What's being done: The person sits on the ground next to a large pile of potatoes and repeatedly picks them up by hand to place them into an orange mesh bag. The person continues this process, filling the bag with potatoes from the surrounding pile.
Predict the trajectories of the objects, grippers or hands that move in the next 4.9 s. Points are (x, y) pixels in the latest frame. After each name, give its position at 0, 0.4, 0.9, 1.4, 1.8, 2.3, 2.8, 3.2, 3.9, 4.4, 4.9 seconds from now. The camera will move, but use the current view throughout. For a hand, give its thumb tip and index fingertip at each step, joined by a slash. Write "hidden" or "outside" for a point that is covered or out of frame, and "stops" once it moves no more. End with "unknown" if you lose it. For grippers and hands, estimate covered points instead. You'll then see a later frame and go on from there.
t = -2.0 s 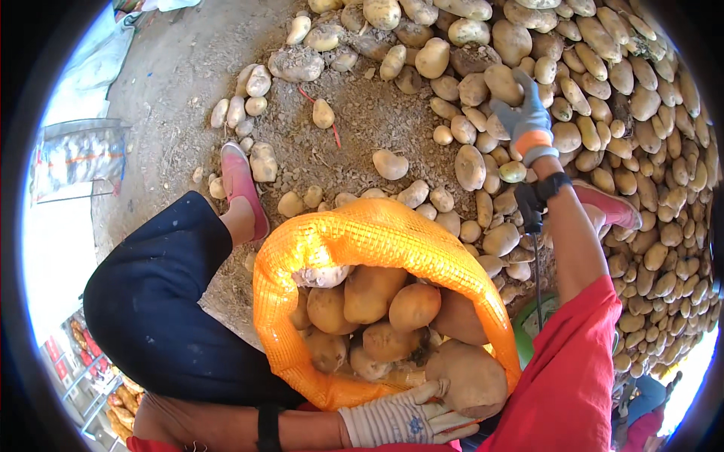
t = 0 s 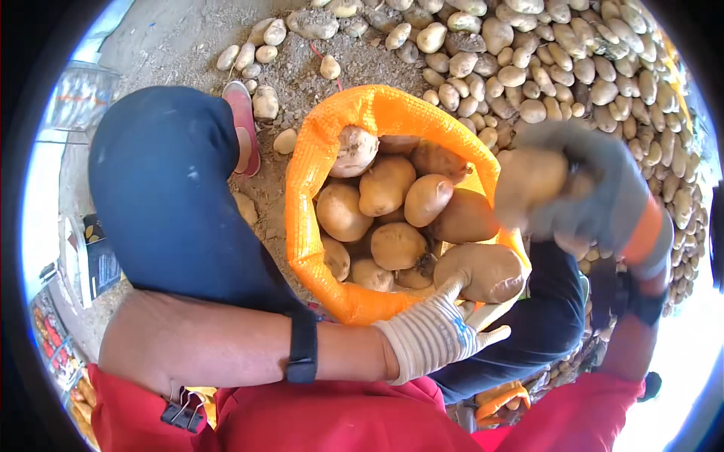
orange mesh bag: (396, 203) (401, 210) (387, 205) (394, 213) (382, 224) (408, 203) (390, 215) (394, 216) (417, 205) (387, 226) (378, 222)
large round scuffed potato: (481, 271) (483, 275) (486, 279) (488, 283) (487, 279) (493, 265) (485, 263) (485, 275) (503, 268) (456, 276) (456, 276)
long tan potato: (532, 175) (470, 206) (387, 246) (423, 243) stops
smooth pinkish oval potato: (575, 232) (524, 215) (459, 197) (402, 184) (413, 156) stops
small rounded tan potato: hidden hidden hidden hidden hidden (575, 158) (366, 192) stops
greenish pale potato: hidden hidden hidden hidden hidden hidden hidden hidden hidden (451, 204) (429, 213)
left hand: (468, 330)/(506, 320) (480, 343)/(511, 333) (470, 340)/(498, 326) (446, 351)/(492, 344) (447, 358)/(488, 341) (465, 331)/(505, 326) (451, 336)/(490, 329) (439, 343)/(477, 343) (446, 333)/(489, 326) (399, 380)/(432, 365) (392, 376)/(389, 348)
right hand: (543, 222)/(526, 143) (434, 255)/(431, 232) (378, 231)/(380, 194) (420, 192)/(398, 162) (521, 134)/(532, 104) (553, 180)/(563, 99) (456, 152)/(433, 118) (497, 172)/(505, 164) (474, 203)/(491, 189) (458, 238)/(471, 167) (453, 233)/(448, 162)

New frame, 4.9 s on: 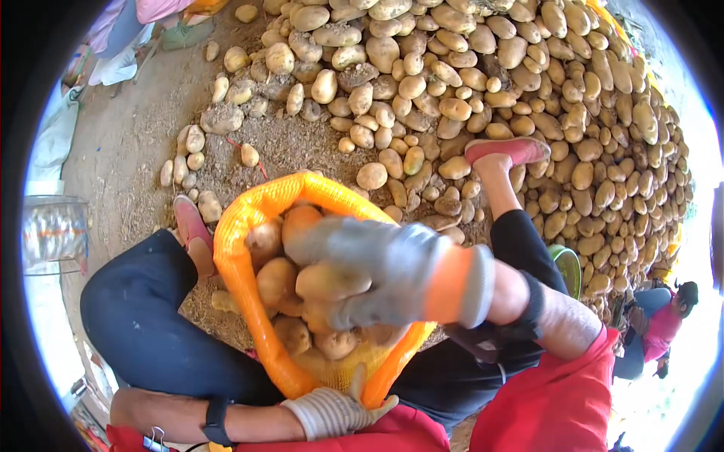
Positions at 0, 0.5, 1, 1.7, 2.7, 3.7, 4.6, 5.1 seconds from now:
orange mesh bag: (322, 288) (310, 297) (310, 298) (321, 290) (331, 283) (307, 299) (329, 281) (332, 287)
whitish oblong potato: hidden hidden hidden hidden (270, 254) (272, 239) stops
large long dirty potato: hidden hidden hidden (478, 155) (478, 155) (463, 158) (394, 316) (362, 367)
left hand: (380, 416)/(379, 390) (345, 400)/(369, 369) (342, 411)/(366, 384) (387, 396)/(414, 373) (359, 411)/(394, 389) (378, 406)/(379, 373) (383, 417)/(415, 401) (401, 429)/(399, 393)
right hand: (337, 303)/(302, 249) (429, 120)/(448, 105) (478, 125)/(488, 119) (440, 182)/(456, 158) (280, 261)/(259, 210) (477, 167)/(473, 136) (459, 355)/(465, 202) (384, 412)/(354, 394)

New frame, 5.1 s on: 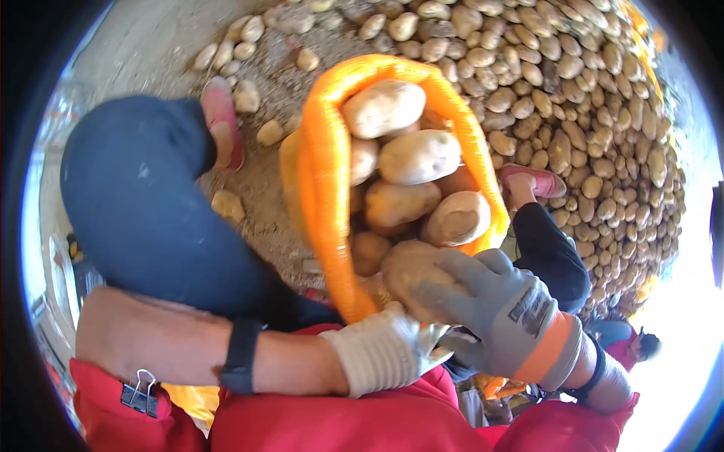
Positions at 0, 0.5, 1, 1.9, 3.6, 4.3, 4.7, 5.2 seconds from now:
orange mesh bag: (396, 192) (379, 187) (341, 223) (396, 181) (394, 181) (404, 176) (390, 180) (400, 175)
large long dirty potato: (421, 278) (415, 291) (390, 341) (427, 277) hidden (450, 281) (440, 285) (431, 275)
round golden potato: hidden (522, 110) (490, 137) (613, 180) (434, 289) (470, 218) (463, 189) (452, 179)
small yellowish oblong potato: hidden hidden hidden hidden (403, 230) (428, 231) stops
left hand: (433, 363)/(438, 321) (394, 324)/(432, 321) (337, 327)/(381, 332) (413, 317)/(442, 305) (424, 339)/(440, 319) (435, 311)/(470, 307) (433, 340)/(450, 311) (413, 322)/(447, 311)
right hand: (450, 326)/(426, 299) (519, 180)/(499, 152) (495, 137)/(502, 127) (639, 179)/(626, 175) (454, 304)/(425, 239) (463, 232)/(466, 189) (466, 209)/(482, 169) (514, 133)/(512, 120)

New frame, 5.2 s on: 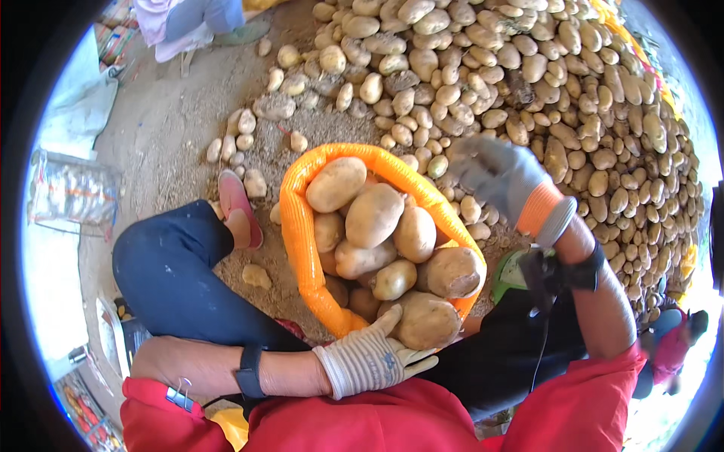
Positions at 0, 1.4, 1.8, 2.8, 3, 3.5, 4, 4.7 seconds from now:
orange mesh bag: (379, 237) (360, 262) (356, 262) (381, 244) (382, 241) (379, 250) (375, 222) (366, 206)
large long dirty potato: (422, 320) (401, 348) (393, 350) (422, 324) (425, 323) (424, 307) stops
left hand: (407, 362)/(440, 350) (363, 341)/(417, 358) (353, 334)/(406, 355) (400, 342)/(434, 336) (408, 359)/(442, 354) (338, 256)/(323, 242) (297, 280)/(303, 282) (288, 265)/(284, 265)
right hand: (462, 175)/(466, 160) (405, 218)/(391, 210) (417, 233)/(403, 217) (474, 198)/(468, 199) (453, 232)/(455, 213) (459, 229)/(456, 214) (476, 213)/(468, 205) (526, 192)/(520, 175)

